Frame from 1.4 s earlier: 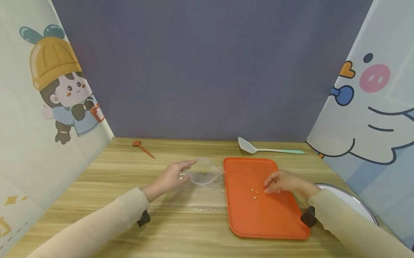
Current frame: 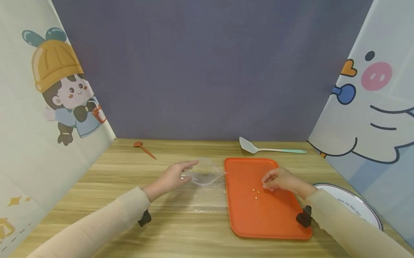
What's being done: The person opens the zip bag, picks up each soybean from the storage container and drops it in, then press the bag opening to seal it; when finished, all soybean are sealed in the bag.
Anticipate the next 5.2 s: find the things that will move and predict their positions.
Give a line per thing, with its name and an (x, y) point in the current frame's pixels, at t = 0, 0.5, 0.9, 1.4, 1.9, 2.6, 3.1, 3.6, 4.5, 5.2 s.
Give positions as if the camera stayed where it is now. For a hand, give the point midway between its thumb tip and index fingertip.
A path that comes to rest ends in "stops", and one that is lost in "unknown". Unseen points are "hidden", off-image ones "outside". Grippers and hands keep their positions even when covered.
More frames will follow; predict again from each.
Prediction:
soybean: (263, 185) (240, 166) (214, 164) hidden hidden hidden hidden hidden hidden hidden
soybean: (258, 191) (258, 191) (258, 191) (258, 191) (258, 191) (258, 191) (258, 192) (257, 181) (224, 164) (210, 162)
right hand: (265, 187) (241, 168) (216, 165) (222, 161) (249, 169) (261, 191) (259, 192) (260, 180) (225, 164) (211, 163)

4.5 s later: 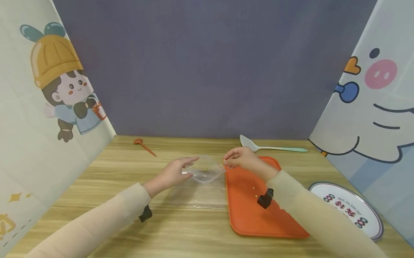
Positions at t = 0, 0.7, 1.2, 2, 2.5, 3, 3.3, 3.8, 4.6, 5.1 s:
soybean: (224, 162) (210, 161) hidden hidden hidden hidden hidden hidden hidden hidden
soybean: (254, 188) (254, 188) (254, 188) (254, 188) (253, 188) (252, 182) (249, 173) (234, 164) (209, 160) hidden
right hand: (226, 162) (211, 162) (235, 164) (256, 187) (254, 190) (255, 184) (251, 174) (237, 165) (210, 160) (231, 162)

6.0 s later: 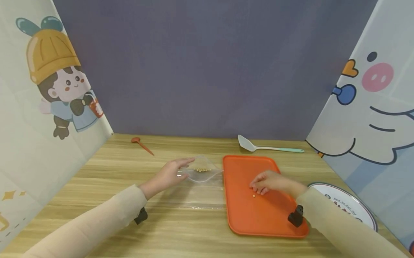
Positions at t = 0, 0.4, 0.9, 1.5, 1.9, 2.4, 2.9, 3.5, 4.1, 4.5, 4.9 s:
soybean: (254, 196) (254, 196) (253, 195) (248, 182) (240, 171) (219, 161) (209, 161) hidden hidden hidden hidden
left hand: (193, 168) (193, 168) (193, 168) (193, 168) (193, 168) (194, 168) (194, 166) (194, 166) (193, 164) (192, 162) (187, 156)
right hand: (254, 189) (255, 199) (255, 198) (250, 184) (243, 172) (221, 162) (211, 161) (220, 159) (221, 168) (221, 165) (220, 159)

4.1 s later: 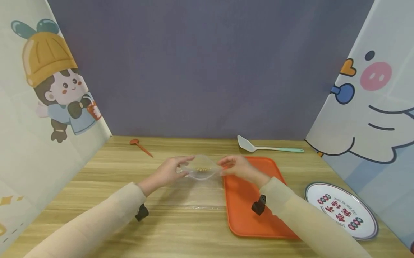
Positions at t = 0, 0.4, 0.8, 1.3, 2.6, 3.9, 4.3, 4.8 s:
clear zip bag: (200, 182) (199, 182) (199, 184) (197, 183) (191, 181) stops
left hand: (193, 166) (191, 163) (187, 158) (178, 156) (170, 152) (210, 157) (209, 158) (205, 158)
right hand: (221, 169) (221, 166) (220, 160) (216, 156) (214, 156) stops

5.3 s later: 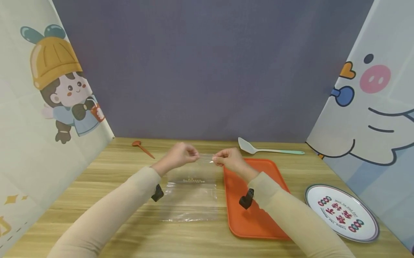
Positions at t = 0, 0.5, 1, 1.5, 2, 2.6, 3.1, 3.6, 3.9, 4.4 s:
clear zip bag: (191, 186) (192, 186) (193, 187) (195, 187) (194, 188) (192, 188) (188, 189) (183, 188) stops
left hand: (199, 159) (192, 158) (186, 159) (176, 160) (170, 160) (169, 160) (170, 157) (168, 155) (170, 159) (171, 164)
right hand: (214, 160) (216, 161) (217, 161) (219, 161) (217, 160) (214, 162) (209, 158) (206, 156) (206, 158) (207, 162)

